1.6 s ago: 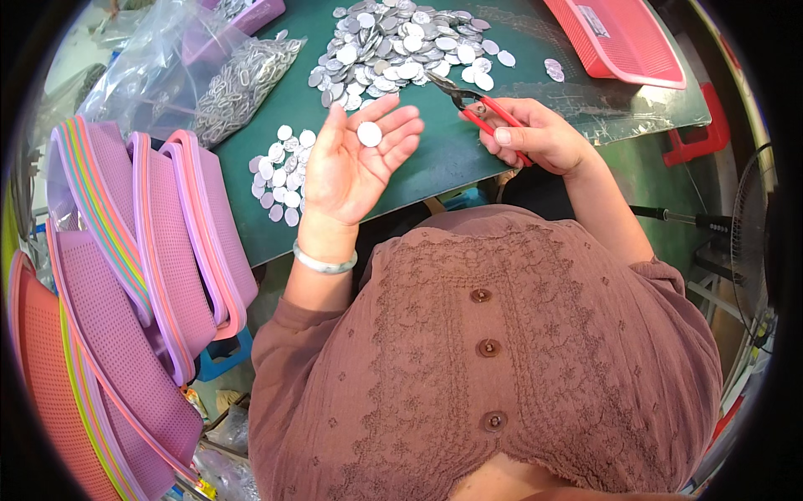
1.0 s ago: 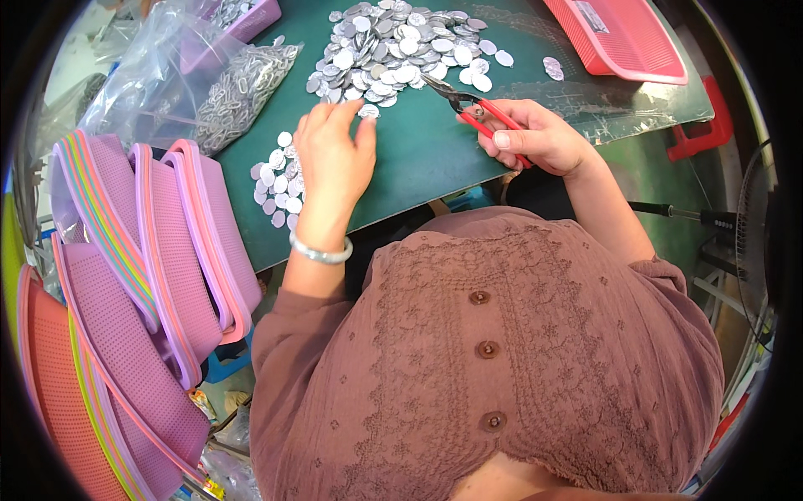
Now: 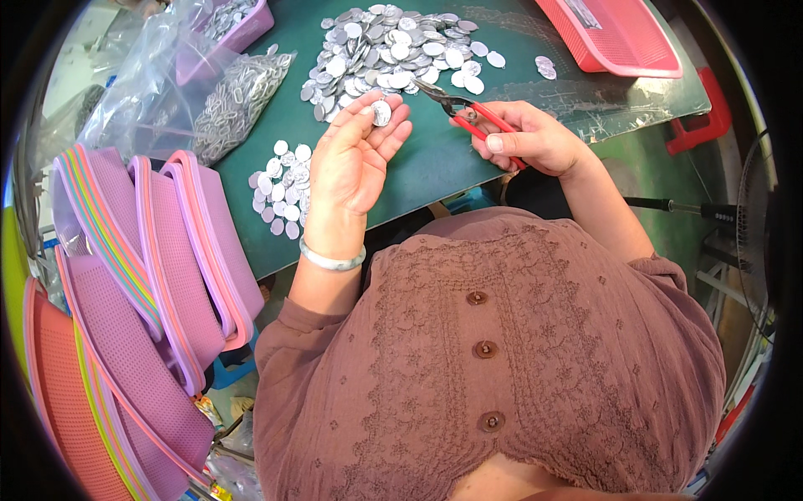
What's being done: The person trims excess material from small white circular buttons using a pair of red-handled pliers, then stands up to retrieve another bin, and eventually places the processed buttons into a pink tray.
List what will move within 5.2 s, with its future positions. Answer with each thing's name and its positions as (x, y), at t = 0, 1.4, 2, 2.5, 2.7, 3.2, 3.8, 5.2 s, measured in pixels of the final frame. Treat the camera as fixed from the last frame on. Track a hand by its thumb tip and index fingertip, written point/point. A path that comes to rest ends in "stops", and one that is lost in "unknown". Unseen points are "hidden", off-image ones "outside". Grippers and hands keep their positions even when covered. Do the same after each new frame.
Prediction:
red-handled pliers: (469, 114) (457, 136) (457, 134) (466, 115) (471, 114) (465, 116) (467, 107) (471, 109)
small white oval button: (380, 113) (390, 123) (390, 125) (383, 118) (386, 118) (378, 110) (349, 122) hidden
left hand: (365, 112)/(377, 97) (392, 119)/(391, 103) (394, 121)/(388, 98) (349, 110)/(378, 98) (355, 112)/(383, 98) (372, 118)/(380, 104) (292, 108)/(364, 83) (342, 132)/(335, 119)
right hand: (489, 142)/(460, 127) (471, 172)/(449, 143) (472, 170)/(451, 143) (480, 138)/(456, 128) (483, 136)/(463, 130) (486, 141)/(464, 130) (489, 134)/(462, 124) (494, 137)/(461, 122)

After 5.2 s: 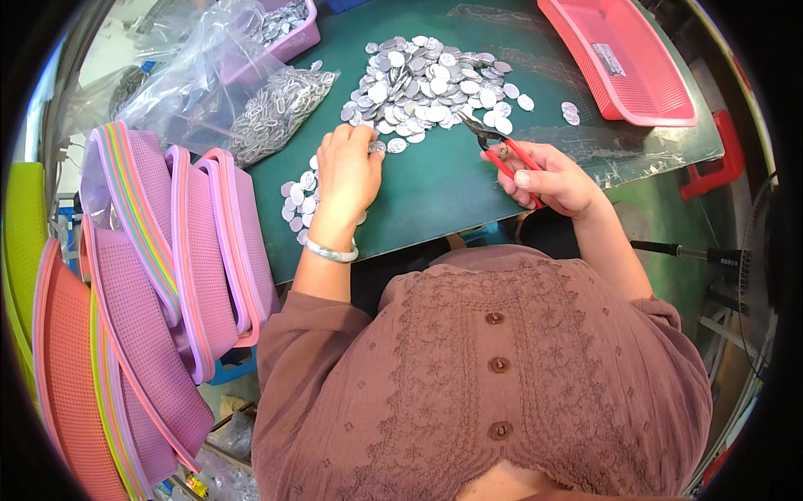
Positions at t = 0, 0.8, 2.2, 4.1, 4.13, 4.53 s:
red-handled pliers: (499, 148) (500, 144) (500, 147) (462, 194) (462, 194) (477, 171)
small white oval button: (376, 148) (381, 148) (413, 157) (401, 187) (401, 187) (387, 181)
left hand: (377, 154)/(372, 141) (377, 152)/(373, 140) (391, 159)/(405, 133) (406, 188)/(397, 155) (406, 188)/(397, 155) (383, 182)/(384, 152)
right hand: (518, 176)/(489, 159) (518, 174)/(491, 157) (516, 177)/(489, 157) (474, 232)/(458, 199) (474, 231)/(458, 197) (486, 208)/(472, 174)

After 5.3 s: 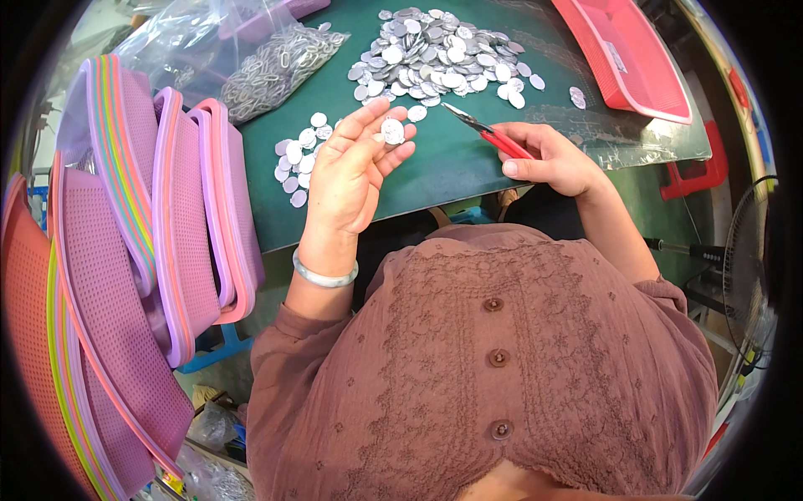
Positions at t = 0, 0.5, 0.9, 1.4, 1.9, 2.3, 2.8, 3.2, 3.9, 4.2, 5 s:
red-handled pliers: (494, 135) (495, 137) (495, 139) (495, 137) (494, 140) (490, 153) (471, 163) (471, 164) (501, 132) stops
small white oval button: (393, 132) (355, 143) (359, 147) (386, 162) (407, 174) (405, 162) (403, 154) (404, 155) hidden hidden hidden
left hand: (379, 128)/(387, 104) (318, 113)/(375, 102) (309, 118)/(381, 99) (417, 174)/(407, 132) (403, 182)/(403, 157) (410, 163)/(403, 151) (407, 155)/(410, 142) (408, 156)/(411, 143) (409, 121)/(403, 106) (412, 120)/(407, 115) (408, 114)/(416, 109)
right hand: (506, 170)/(488, 145) (507, 170)/(493, 150) (508, 172)/(487, 144) (507, 173)/(489, 144) (505, 174)/(487, 143) (498, 189)/(480, 146) (483, 203)/(468, 155) (483, 203)/(467, 156) (506, 167)/(495, 128) (510, 167)/(497, 129) (511, 171)/(496, 128)

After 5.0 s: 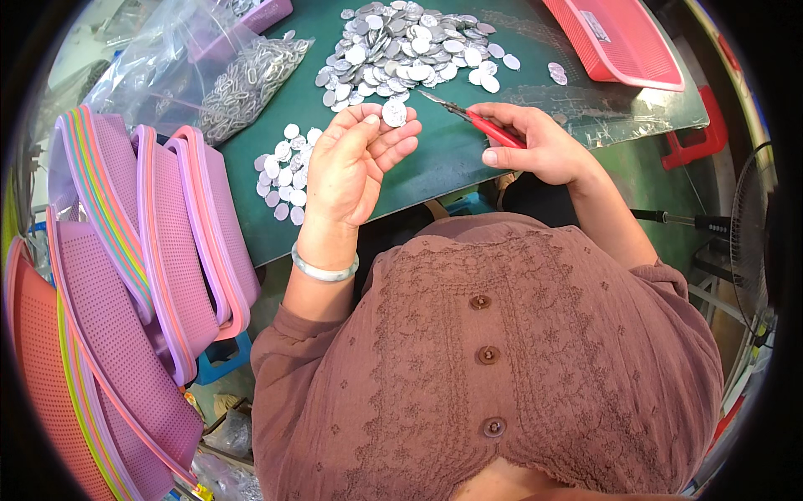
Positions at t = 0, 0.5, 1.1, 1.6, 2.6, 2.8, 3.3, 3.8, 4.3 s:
red-handled pliers: (478, 121) (478, 122) (479, 122) (480, 121) (481, 118) (479, 118) (475, 127) (469, 130) (471, 138)
small white oval button: (394, 114) (390, 113) (374, 125) hidden hidden hidden hidden hidden hidden
small white oval button: hidden hidden hidden hidden (385, 103) (393, 109) (399, 111) stops
left hand: (372, 116)/(380, 110) (375, 118)/(387, 104) (343, 108)/(399, 103) (373, 129)/(379, 120) (377, 97)/(385, 97) (377, 109)/(385, 101) (405, 122)/(395, 96) (400, 122)/(396, 107) (401, 127)/(397, 112)
right hand: (488, 162)/(471, 117) (488, 160)/(471, 120) (488, 161)/(471, 118) (487, 158)/(471, 119) (492, 155)/(472, 119) (489, 155)/(472, 119) (485, 166)/(470, 120) (479, 171)/(464, 124) (475, 175)/(458, 137)

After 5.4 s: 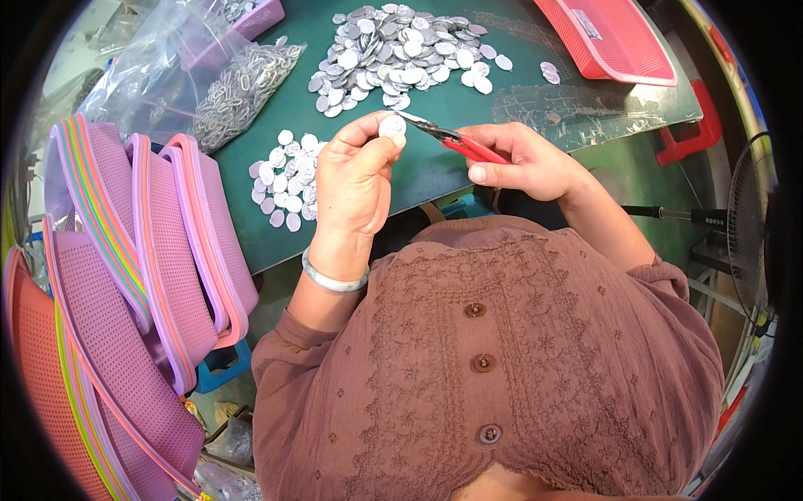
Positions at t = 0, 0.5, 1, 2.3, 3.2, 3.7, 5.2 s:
red-handled pliers: (459, 143) (468, 118) (470, 117) (473, 117) (474, 113) (475, 111) (467, 141)
small white oval button: (393, 127) (380, 121) (385, 122) (350, 151) hidden hidden hidden
small white oval button: hidden hidden hidden hidden hidden (374, 100) (397, 125)
left hand: (395, 137)/(394, 116) (384, 130)/(376, 115) (371, 128)/(378, 113) (322, 116)/(372, 107) (386, 105)/(369, 108) (371, 100)/(370, 86) (401, 124)/(399, 117)
right hand: (471, 176)/(448, 151) (482, 151)/(460, 126) (482, 149)/(462, 124) (486, 150)/(464, 123) (489, 146)/(465, 123) (492, 144)/(465, 120) (477, 177)/(455, 139)

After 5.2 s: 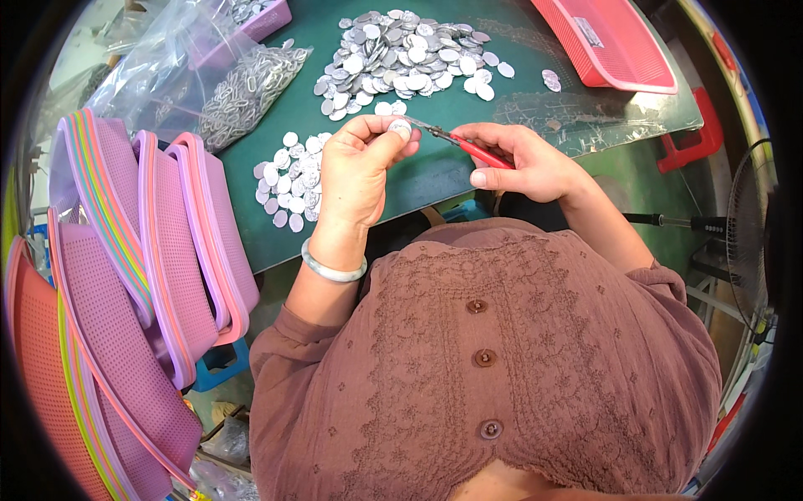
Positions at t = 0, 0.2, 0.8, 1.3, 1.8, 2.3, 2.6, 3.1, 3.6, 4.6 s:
red-handled pliers: (468, 147) (468, 148) (468, 153) (459, 150) (475, 121) (484, 113) (481, 119) stops
small white oval button: (400, 130) (400, 132) (400, 137) (396, 139) (387, 137) (399, 161) (400, 161) (402, 160) stops
left hand: (404, 129)/(402, 122) (404, 130)/(402, 122) (405, 133)/(404, 123) (400, 135)/(399, 122) (389, 140)/(386, 133) (389, 174)/(368, 158) (396, 174)/(387, 157) (405, 171)/(389, 161) (406, 179)/(378, 172) (358, 157)/(352, 156)
right hand: (477, 182)/(456, 145) (475, 182)/(456, 147) (472, 185)/(456, 151) (471, 187)/(452, 160) (488, 155)/(466, 128) (494, 147)/(475, 122) (491, 151)/(472, 125) stops

